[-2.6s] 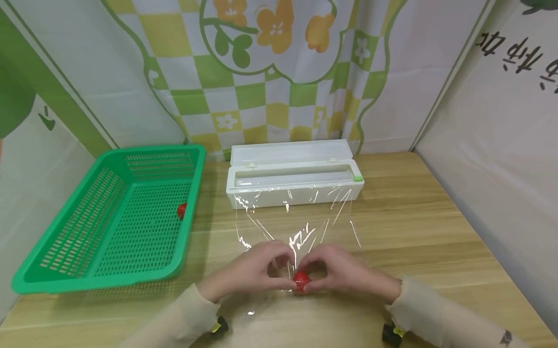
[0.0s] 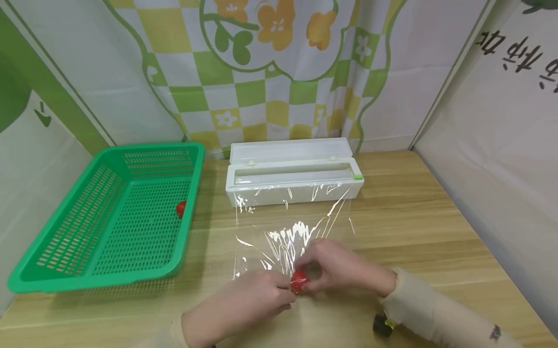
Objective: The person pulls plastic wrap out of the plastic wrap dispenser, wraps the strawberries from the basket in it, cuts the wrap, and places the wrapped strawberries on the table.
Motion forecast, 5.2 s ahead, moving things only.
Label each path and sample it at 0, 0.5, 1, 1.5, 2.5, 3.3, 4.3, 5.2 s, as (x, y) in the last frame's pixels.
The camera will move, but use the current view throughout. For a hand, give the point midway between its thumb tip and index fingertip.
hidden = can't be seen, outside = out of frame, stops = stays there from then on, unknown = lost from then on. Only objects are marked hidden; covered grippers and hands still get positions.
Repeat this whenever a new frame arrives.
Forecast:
red strawberry: (299, 281) (302, 275) (301, 280) (298, 274) (298, 260) (296, 255) (295, 246) (294, 237)
sheet of clear plastic wrap: (295, 238) (294, 237) (294, 234) (296, 230) (294, 224) (294, 220) (294, 216) (294, 213)
left hand: (285, 300) (291, 282) (295, 280) (290, 272) (288, 262) (285, 254) (283, 241) (285, 237)
right hand: (292, 283) (290, 280) (295, 266) (298, 272) (292, 260) (297, 242) (289, 245) (294, 232)

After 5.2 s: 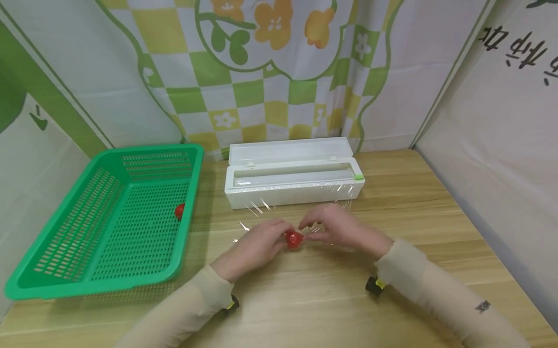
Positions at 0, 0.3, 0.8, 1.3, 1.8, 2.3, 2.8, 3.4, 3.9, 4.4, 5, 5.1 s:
red strawberry: (294, 239) (293, 236) (293, 232) (293, 229) (292, 229) (290, 224) stops
left hand: (285, 239) (283, 235) (283, 231) (285, 230) (284, 227) (283, 225) (283, 221) (285, 219) (286, 223) stops
right hand: (293, 234) (289, 235) (287, 232) (288, 227) (292, 223) (287, 225) (282, 222) (283, 223) (303, 211) (341, 184) stops

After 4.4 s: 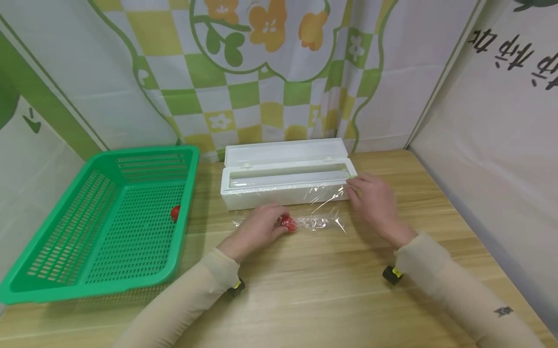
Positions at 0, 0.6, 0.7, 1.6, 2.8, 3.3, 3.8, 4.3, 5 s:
sheet of clear plastic wrap: (295, 215) (295, 214) (296, 214) (305, 218) (320, 218) (309, 218) (294, 217) (289, 218) (288, 215)
green slide cutter tab: (353, 177) (353, 177) (353, 177) (353, 177) (351, 179) (334, 181) (300, 183) (258, 185) (227, 185)
left hand: (284, 224) (283, 224) (284, 224) (328, 180) (343, 182) (328, 181) (295, 182) (252, 182) (219, 181)

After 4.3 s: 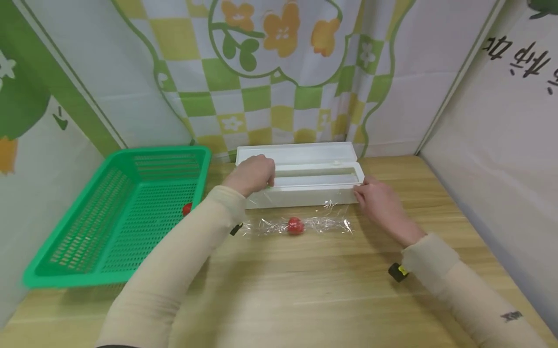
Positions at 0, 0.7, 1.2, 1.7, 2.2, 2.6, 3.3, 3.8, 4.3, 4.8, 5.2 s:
red strawberry: (296, 225) (296, 225) (296, 225) (296, 225) (295, 223) (295, 223) (297, 233) (301, 244) (301, 252) (302, 256) (300, 259)
sheet of clear plastic wrap: (297, 218) (296, 216) (296, 216) (299, 217) (304, 218) (303, 217) (305, 223) (304, 230) (304, 236) (302, 243) (302, 246)
green slide cutter tab: (268, 186) (238, 184) stops
left hand: (262, 182) (231, 180) (233, 180) (282, 205) (290, 225) (286, 227) (293, 237) (296, 246) (294, 251) (294, 255) (294, 257)
right hand: (344, 191) (345, 193) (345, 193) (345, 193) (346, 191) (347, 189) (344, 193) (305, 242) (297, 252) (296, 256) (296, 258)

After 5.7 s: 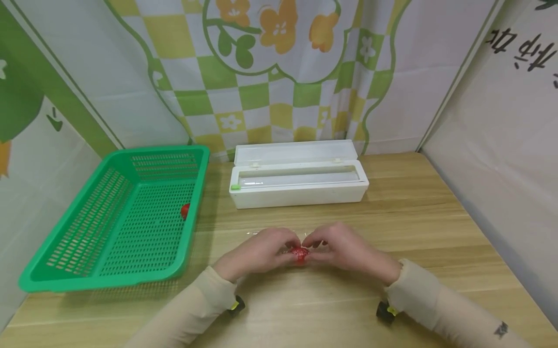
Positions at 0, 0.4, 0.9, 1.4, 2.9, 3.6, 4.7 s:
red strawberry: (300, 254) (301, 254) (299, 249) (300, 247) (299, 237) (301, 231) (299, 231)
sheet of clear plastic wrap: (302, 248) (301, 250) (302, 248) (301, 247) (302, 237) (309, 228) (307, 230)
left hand: (293, 254) (293, 249) (292, 251) (292, 249) (292, 237) (301, 233) (304, 232)
right hand: (295, 253) (295, 251) (296, 248) (294, 247) (297, 236) (298, 229) (303, 229)

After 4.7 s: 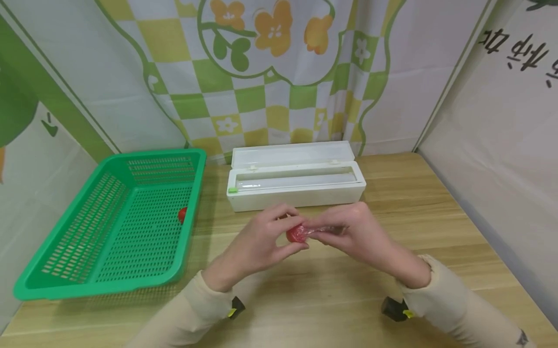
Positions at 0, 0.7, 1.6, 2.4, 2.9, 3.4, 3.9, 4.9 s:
red strawberry: (296, 233) (292, 225) (290, 216) (295, 222) (300, 219) stops
sheet of clear plastic wrap: (304, 232) (304, 225) (303, 225) (309, 227) (310, 224) (316, 220) (328, 233) (331, 245)
left hand: (301, 234) (296, 224) (294, 215) (296, 221) (298, 214) stops
right hand: (300, 231) (312, 228) (298, 230) (311, 220) (307, 215) (305, 218) (313, 218) (312, 213)

